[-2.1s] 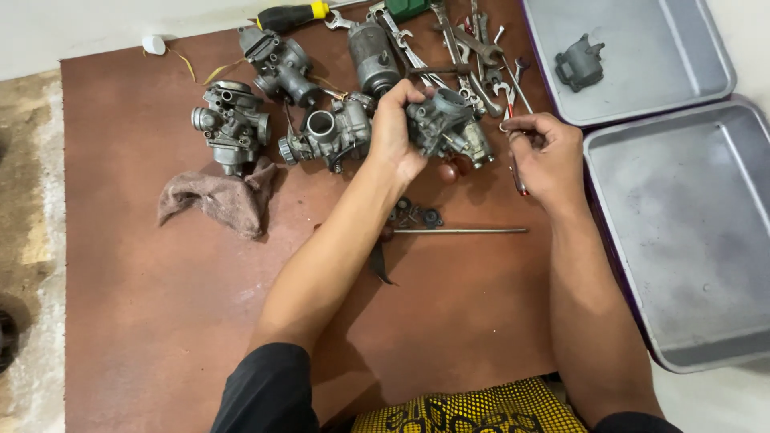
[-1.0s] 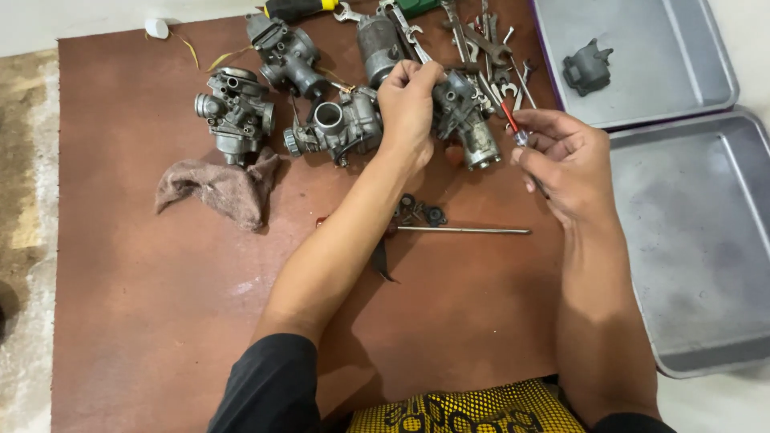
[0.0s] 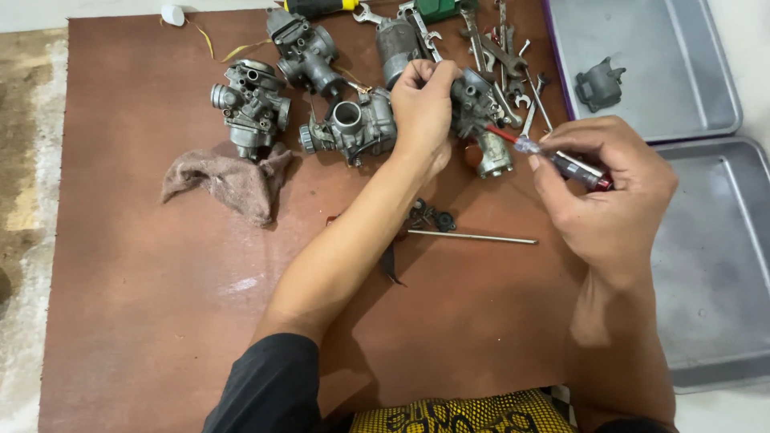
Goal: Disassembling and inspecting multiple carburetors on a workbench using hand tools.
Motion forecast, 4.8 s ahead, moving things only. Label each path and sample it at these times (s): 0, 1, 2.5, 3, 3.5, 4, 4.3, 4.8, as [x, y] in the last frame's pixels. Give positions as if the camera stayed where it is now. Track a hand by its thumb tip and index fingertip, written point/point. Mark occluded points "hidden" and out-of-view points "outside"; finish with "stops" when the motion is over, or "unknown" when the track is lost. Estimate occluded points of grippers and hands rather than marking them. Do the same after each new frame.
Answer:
grey carburetor body: [469, 103] [467, 107] [474, 114] [471, 116] [472, 118] [475, 121] stops
small red screwdriver with clear handle: [541, 153] [543, 110] [523, 116] [516, 116] [516, 116] [544, 113] [549, 111] [544, 132]
left hand: [449, 70]/[433, 81] [449, 77]/[437, 82] [456, 84]/[443, 94] [454, 87]/[441, 98] [454, 87]/[441, 97] [456, 90]/[442, 102] [456, 90]/[440, 101] [455, 93]/[435, 100]
right hand: [540, 160]/[549, 146] [535, 97]/[549, 90] [535, 104]/[540, 69] [517, 108]/[515, 93] [495, 119]/[503, 106] [611, 93]/[558, 98] [620, 92]/[565, 94] [605, 114]/[544, 124]

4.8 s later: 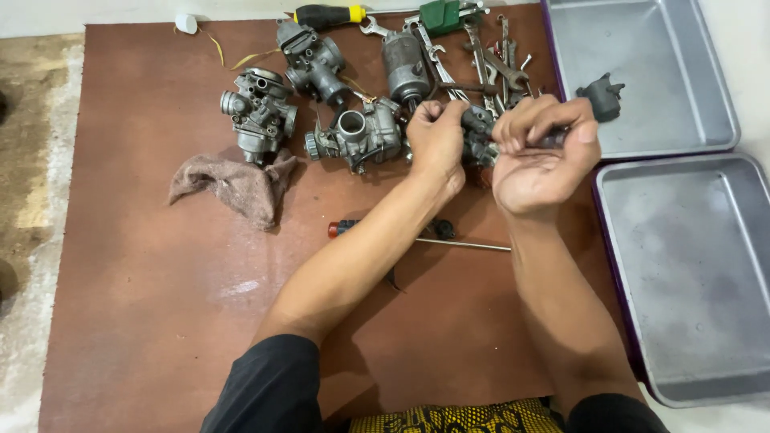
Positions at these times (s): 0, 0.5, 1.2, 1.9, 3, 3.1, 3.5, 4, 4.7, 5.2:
grey carburetor body: [476, 135] [477, 138] [476, 118] [470, 115] [475, 119] [473, 118] [473, 123] [473, 126] [473, 89] [496, 95]
small red screwdriver with clear handle: [544, 141] [556, 137] [572, 136] [552, 140] [560, 150] [557, 153] [559, 169] [564, 159] [527, 167] [498, 179]
left hand: [458, 103]/[438, 110] [459, 112]/[444, 121] [452, 93]/[431, 101] [444, 91]/[425, 104] [446, 96]/[422, 112] [445, 93]/[420, 110] [450, 100]/[426, 113] [452, 101]/[426, 113] [450, 72]/[424, 94] [480, 76]/[456, 93]
right hand: [601, 124]/[544, 133] [587, 119]/[555, 154] [630, 118]/[574, 137] [625, 150]/[569, 132] [643, 154]/[577, 153] [639, 162]/[576, 160] [621, 170]/[555, 180] [618, 149]/[558, 170] [576, 184]/[563, 152] [503, 186]/[487, 171]

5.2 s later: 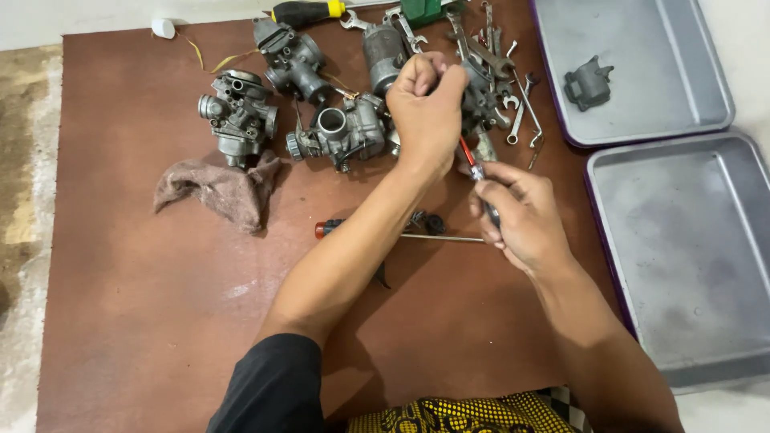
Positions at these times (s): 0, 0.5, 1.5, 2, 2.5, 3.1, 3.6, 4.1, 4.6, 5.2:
grey carburetor body: [472, 94] [455, 95] [469, 93] [463, 92] [451, 89] [437, 79] [439, 76] [442, 73] [442, 64] [438, 70]
small red screwdriver with clear handle: [479, 178] [487, 178] [486, 182] [478, 160] [468, 147] [471, 138] [464, 137] stops
left hand: [454, 75]/[431, 94] [433, 66]/[407, 89] [454, 75]/[434, 91] [449, 78]/[414, 101] [437, 76]/[407, 101] [416, 57]/[393, 81] [422, 61]/[399, 85] [427, 61]/[399, 87] [422, 48]/[395, 76] [416, 51]/[393, 76]
right hand: [483, 186]/[468, 171] [488, 185]/[480, 179] [490, 171]/[465, 169] [482, 173]/[472, 154] [476, 169]/[480, 138] [478, 153]/[465, 150] [471, 152]/[455, 160] [470, 155]/[471, 136] [464, 150]/[471, 126] [473, 143]/[468, 162]

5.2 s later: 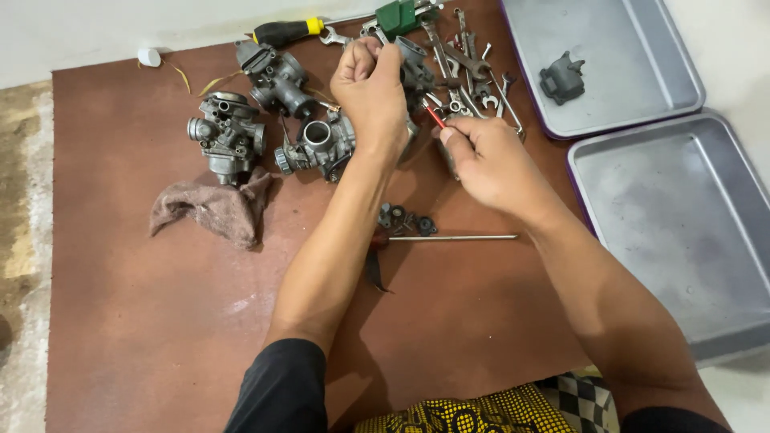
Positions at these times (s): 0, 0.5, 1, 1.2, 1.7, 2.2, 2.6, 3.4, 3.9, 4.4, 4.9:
grey carburetor body: [411, 70] [414, 71] [408, 70] [406, 72] [411, 72] [411, 66] [409, 62] [400, 65] [402, 78] [412, 88] [412, 90]
small red screwdriver with clear handle: [443, 126] [442, 125] [438, 116] [443, 117] [442, 120] [437, 117] [433, 114] [440, 120] [455, 156] [459, 195] [442, 201]
left hand: [389, 53]/[368, 80] [400, 58]/[377, 84] [385, 49]/[367, 74] [379, 49]/[359, 72] [390, 54]/[367, 82] [389, 53]/[367, 81] [389, 49]/[368, 82] [375, 44]/[350, 67] [384, 52]/[379, 51] [354, 51]/[359, 74] [345, 53]/[358, 79]
right hand: [451, 138]/[449, 157] [450, 140]/[441, 138] [449, 131]/[458, 107] [452, 130]/[450, 141] [448, 131]/[440, 154] [445, 135]/[453, 127] [454, 146]/[457, 112] [449, 134]/[444, 133] [463, 170]/[453, 157] [462, 205]/[460, 190] [450, 206]/[456, 197]

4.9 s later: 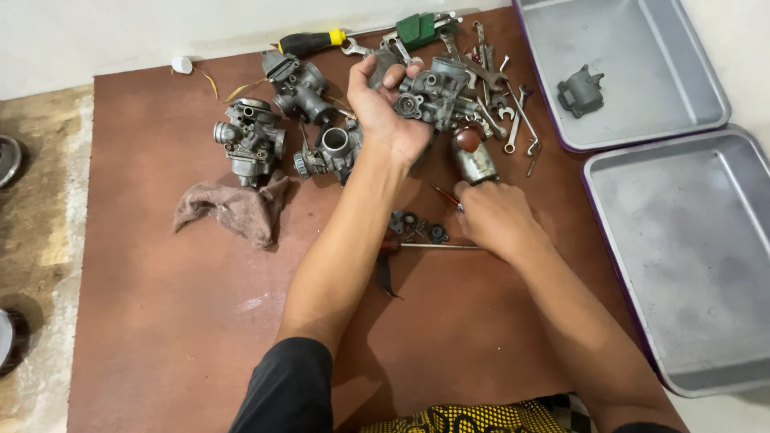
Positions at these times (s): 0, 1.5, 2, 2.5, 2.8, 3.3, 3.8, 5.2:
grey carburetor body: [432, 95] [420, 84] [385, 77] [357, 71] [354, 70] [337, 69] [322, 70] [318, 67]
small red screwdriver with clear handle: [458, 206] [455, 221] stops
left hand: [368, 59]/[379, 84] [345, 46]/[358, 77] [302, 48]/[322, 78] [272, 46]/[292, 76] [270, 45]/[291, 75] [252, 50]/[274, 79] [236, 47]/[260, 79] [233, 56]/[249, 68]
right hand: [466, 211]/[472, 202] [541, 73]/[512, 119] [506, 103]/[526, 132] [453, 167]/[489, 162] [460, 170]/[481, 163] [512, 120]/[513, 156] [507, 123]/[501, 122] [563, 89]/[558, 89]

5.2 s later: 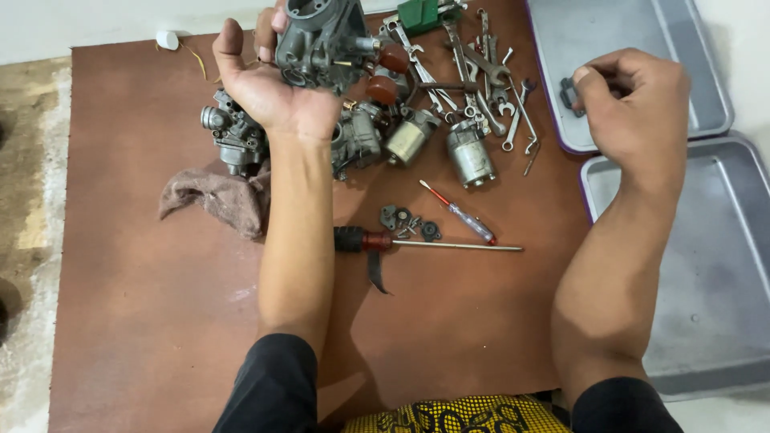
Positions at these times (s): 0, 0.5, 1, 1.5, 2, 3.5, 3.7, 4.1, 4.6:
grey carburetor body: [322, 42] [330, 47] [335, 47] [319, 47] [262, 48] [340, 53] [376, 56] [386, 65] [396, 67]
left hand: [228, 25]/[246, 41] [238, 18]/[263, 56] [247, 23]/[264, 57] [229, 25]/[232, 29] [174, 42]/[193, 40] [252, 28]/[276, 67] [292, 35]/[309, 69] [303, 37]/[321, 71] [305, 43]/[335, 67]
right hand: [587, 77]/[581, 77] [555, 70]/[544, 70] [517, 99]/[496, 94] [513, 91]/[504, 85] [466, 105]/[470, 96] [452, 63]/[449, 64] [438, 68]/[432, 62] [445, 76]/[442, 72] [446, 78]/[439, 72]

